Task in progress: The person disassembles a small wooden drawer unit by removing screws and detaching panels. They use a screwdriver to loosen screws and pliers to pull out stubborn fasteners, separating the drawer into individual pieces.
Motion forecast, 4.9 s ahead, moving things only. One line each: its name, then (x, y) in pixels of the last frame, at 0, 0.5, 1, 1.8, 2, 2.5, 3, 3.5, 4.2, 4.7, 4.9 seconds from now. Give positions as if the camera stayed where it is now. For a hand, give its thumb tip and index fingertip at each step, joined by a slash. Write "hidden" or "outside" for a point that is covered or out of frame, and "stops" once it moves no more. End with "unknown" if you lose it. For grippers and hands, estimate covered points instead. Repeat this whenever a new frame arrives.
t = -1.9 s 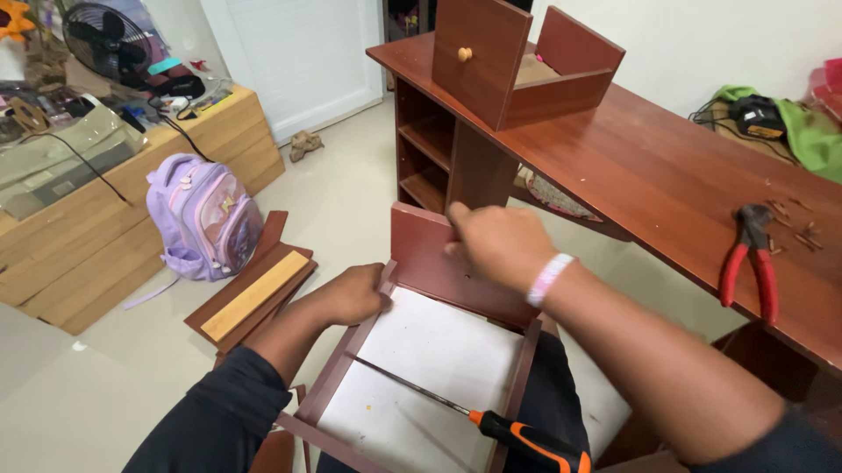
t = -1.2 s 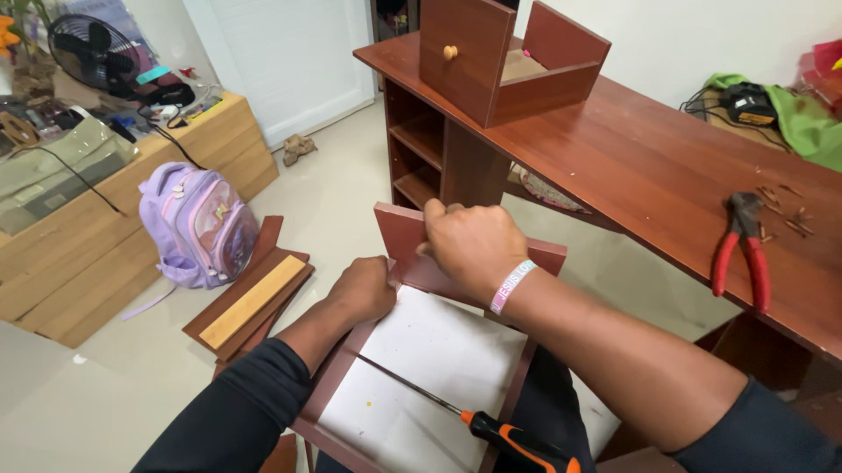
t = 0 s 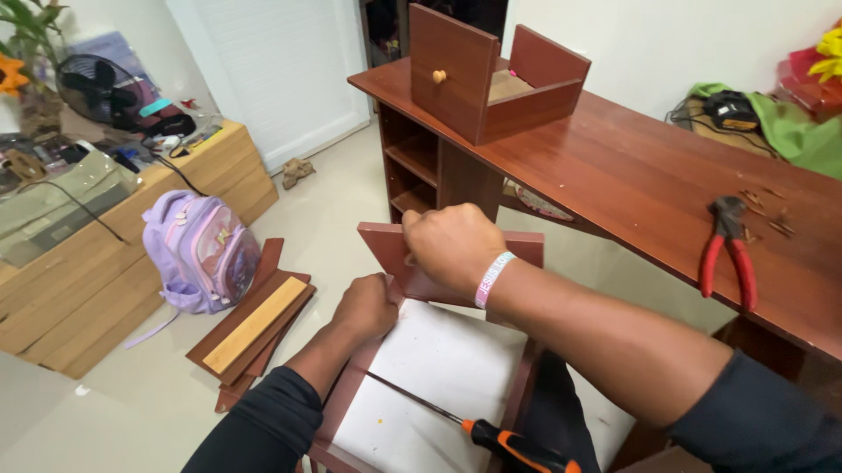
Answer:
right hand: (411, 259)/(429, 235) (411, 259)/(434, 236) (418, 257)/(437, 228) (424, 256)/(445, 230) (426, 261)/(448, 235) (417, 257)/(439, 234) (411, 256)/(434, 229) (421, 250)/(441, 222) (415, 244)/(427, 227) (420, 252)/(439, 223) (413, 260)/(430, 235)

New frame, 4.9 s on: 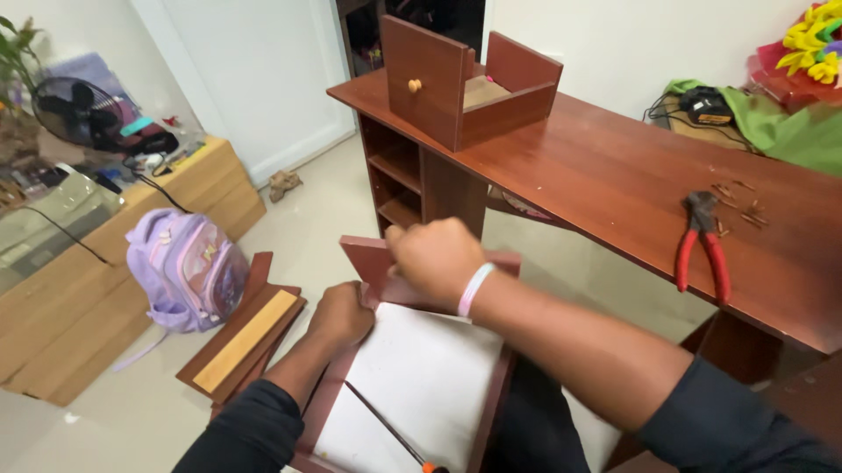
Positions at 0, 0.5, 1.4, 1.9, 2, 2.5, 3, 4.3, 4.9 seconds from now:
red-brown drawer front panel: (429, 280) (441, 279) (418, 269) (425, 270) (421, 267) (418, 266) stops
orange and black screwdriver: (424, 462) (424, 462) (451, 419) (474, 331) (474, 328) (475, 327) (473, 330) (467, 329) (467, 326)
left hand: (371, 300)/(367, 296) (386, 286)/(366, 274) (365, 268)/(357, 274) (367, 267)/(364, 290) (365, 264)/(367, 282) (363, 263)/(365, 285) (363, 265)/(364, 281) stops
right hand: (391, 273)/(407, 246) (402, 265)/(421, 237) (479, 444)/(461, 427) (492, 351)/(488, 322) (492, 350)/(488, 318) (493, 347)/(489, 317) (494, 349)/(489, 323) (490, 355)/(485, 321) (490, 353)/(492, 319)

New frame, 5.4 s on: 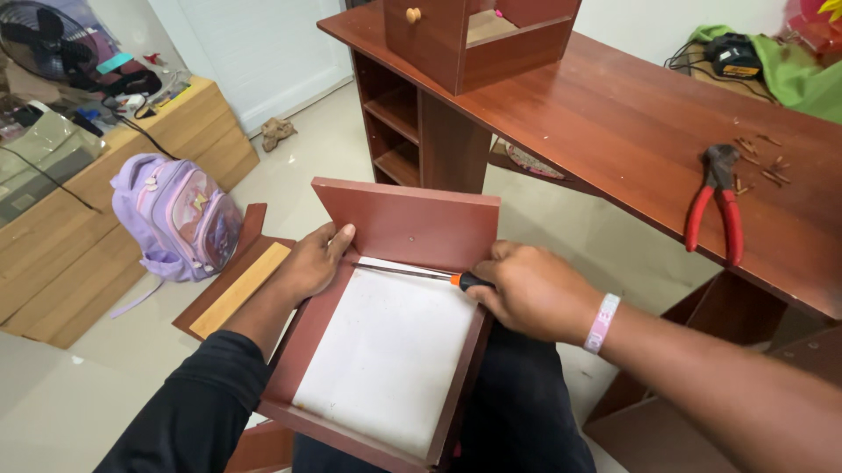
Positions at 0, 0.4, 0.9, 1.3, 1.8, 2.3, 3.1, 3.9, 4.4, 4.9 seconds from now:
red-brown drawer front panel: (410, 227) (412, 231) (418, 234) (421, 234) (424, 227) (418, 228) (415, 221) (422, 219) (421, 215) (448, 257)
orange and black screwdriver: (455, 280) (457, 282) (469, 305) (428, 324) stops
left hand: (351, 225)/(351, 237) (352, 227)/(351, 245) (355, 227)/(349, 231) (355, 270)/(352, 230) (360, 259)/(347, 263) (354, 264)/(351, 252) (356, 268)/(350, 261) (355, 266)/(349, 259) (361, 268)/(354, 256) (380, 266)/(372, 260)
right hand: (477, 295)/(476, 279) (474, 291)/(474, 280) (490, 328)/(500, 302) (448, 256)/(453, 185) (438, 218)/(452, 203) (430, 218)/(445, 201) (424, 211)/(440, 193) (432, 209)/(449, 189) (430, 203)/(449, 184) (479, 245)/(458, 210)

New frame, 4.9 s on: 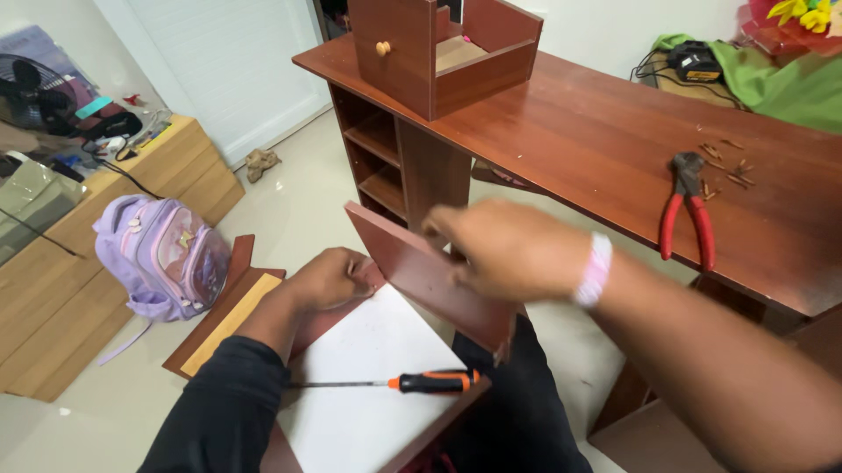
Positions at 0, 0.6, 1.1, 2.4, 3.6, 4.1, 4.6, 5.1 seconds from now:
red-brown drawer front panel: (432, 279) (390, 262) (365, 263) (361, 261) (464, 238) (504, 221) (511, 224) (489, 213)
left hand: (371, 290)/(363, 284) (350, 280)/(351, 272) (348, 285)/(343, 269) (352, 285)/(356, 268) (377, 304)/(380, 287) (397, 237)/(393, 225) (398, 240)/(399, 222) (369, 210)/(369, 215)
right hand: (461, 265)/(438, 231) (422, 310)/(431, 297) (411, 301)/(408, 281) (420, 292)/(406, 264) (497, 265)/(500, 248) (544, 254)/(548, 228) (561, 250)/(551, 227) (538, 239)/(531, 215)

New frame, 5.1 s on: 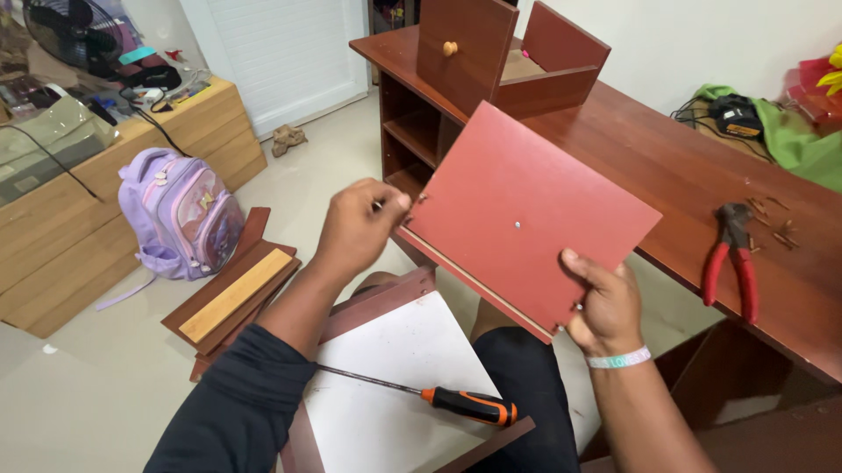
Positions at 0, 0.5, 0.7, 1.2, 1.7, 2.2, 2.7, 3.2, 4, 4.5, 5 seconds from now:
drawer body with white bottom: (395, 382) (395, 382) (395, 382) (395, 382) (371, 425) (329, 433) (417, 372) (426, 308) (424, 322) (370, 363) (370, 363)
red-brown drawer front panel: (524, 221) (425, 173) (386, 164) (271, 153) (161, 308) (221, 436) outside outside outside (137, 380) (128, 262)
orange and black screwdriver: (428, 394) (428, 394) (428, 394) (428, 394) (428, 394) (428, 394) (428, 394) (428, 394) (428, 394) (428, 394) (437, 291)
left hand: (405, 200)/(402, 205) (364, 191)/(364, 185) (322, 187)/(317, 164) (258, 223)/(250, 202) (149, 351)/(128, 331) (204, 470)/(206, 466) outside outside outside (135, 457)/(126, 422) (113, 333)/(136, 301)
right hand: (570, 254)/(566, 229) (488, 186)/(459, 177) (450, 191)/(428, 184) (367, 206)/(347, 205) (330, 365)/(330, 347) (330, 385)/(307, 364) (384, 422)/(376, 417) (413, 453)/(415, 446) (406, 460)/(406, 457) (402, 405)/(396, 402) (519, 283)/(508, 251)

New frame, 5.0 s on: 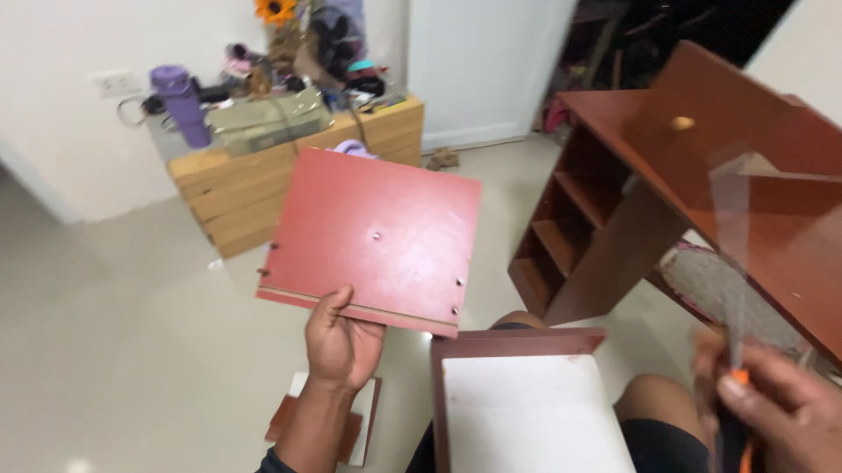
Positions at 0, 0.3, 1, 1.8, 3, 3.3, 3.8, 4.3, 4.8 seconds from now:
red-brown drawer front panel: (372, 236) (419, 183) (482, 189) (499, 198) (581, 250) (535, 287) (522, 288) (517, 284) (534, 285)
orange and black screwdriver: (738, 377) (639, 407) (714, 390) (739, 404) (725, 415) (728, 421) (740, 433) (762, 448) (809, 449)
left hand: (346, 288)/(365, 269) (393, 248)/(415, 214) (450, 263)/(475, 249) (471, 281)/(473, 280) (518, 293)/(552, 245) (530, 274)/(535, 260) (552, 289)/(568, 319) (537, 281)/(555, 292) (542, 294)/(551, 296)
right hand: (722, 389)/(710, 349) (642, 441)/(628, 388) (704, 445)/(702, 383) (739, 444)/(695, 427) (740, 455)/(727, 419) (746, 457)/(730, 426) (758, 466)/(746, 446) outside/(772, 461) outside/(814, 443)

